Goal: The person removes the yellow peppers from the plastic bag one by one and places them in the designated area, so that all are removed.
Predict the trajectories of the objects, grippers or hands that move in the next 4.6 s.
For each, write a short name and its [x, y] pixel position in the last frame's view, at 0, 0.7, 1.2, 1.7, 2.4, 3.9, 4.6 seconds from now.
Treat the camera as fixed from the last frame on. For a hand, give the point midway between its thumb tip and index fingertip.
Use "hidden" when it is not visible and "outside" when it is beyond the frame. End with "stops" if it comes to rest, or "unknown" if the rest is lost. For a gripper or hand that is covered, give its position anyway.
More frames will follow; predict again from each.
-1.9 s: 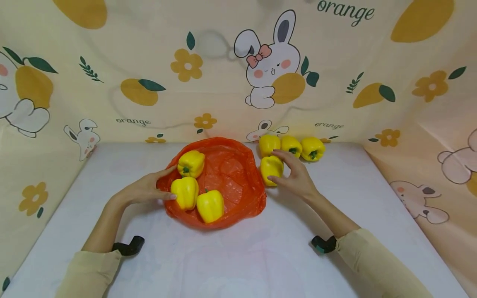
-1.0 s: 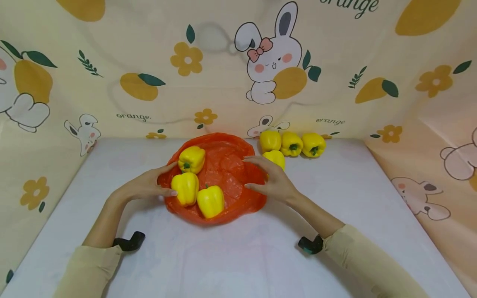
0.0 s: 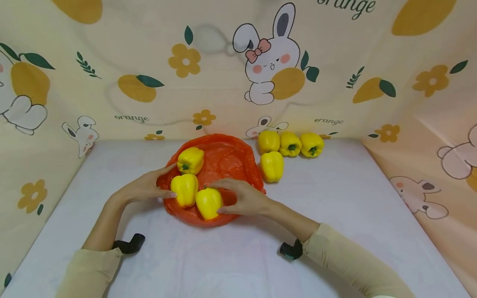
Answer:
yellow bell pepper: [209, 204] [210, 198] [218, 188] [242, 171] [272, 161] [296, 165] [294, 165]
right hand: [216, 199] [216, 195] [225, 185] [250, 169] [282, 160] [303, 163] [301, 163]

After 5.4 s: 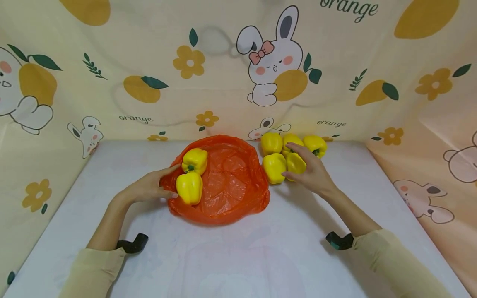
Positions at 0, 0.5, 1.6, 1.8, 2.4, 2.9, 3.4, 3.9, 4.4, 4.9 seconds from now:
yellow bell pepper: [189, 188] [189, 188] [189, 188] [189, 188] [192, 188] [205, 181] [224, 172] [244, 165] [268, 160] [293, 157]
right hand: [288, 161] [257, 164] [210, 180] [203, 184] [200, 186] [214, 180] [233, 171] [254, 164] [279, 160] [303, 158]

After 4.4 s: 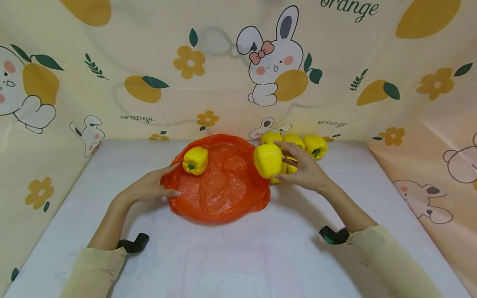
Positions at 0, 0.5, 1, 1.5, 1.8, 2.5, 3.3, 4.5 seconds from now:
yellow bell pepper: [268, 160] [293, 157] [313, 157] [322, 161] [321, 164] [319, 168] stops
right hand: [279, 160] [303, 158] [324, 157] [332, 160] [331, 164] [328, 166] [310, 153] [228, 156]

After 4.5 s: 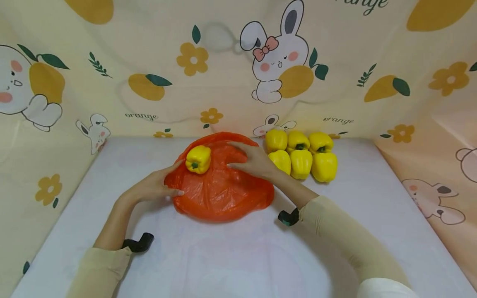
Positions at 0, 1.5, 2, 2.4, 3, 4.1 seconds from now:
yellow bell pepper: [198, 159] [206, 156] [218, 155] [230, 160] [249, 164] [290, 187]
right hand: [231, 154] [216, 152] [227, 151] [239, 155] [259, 159] [300, 184]

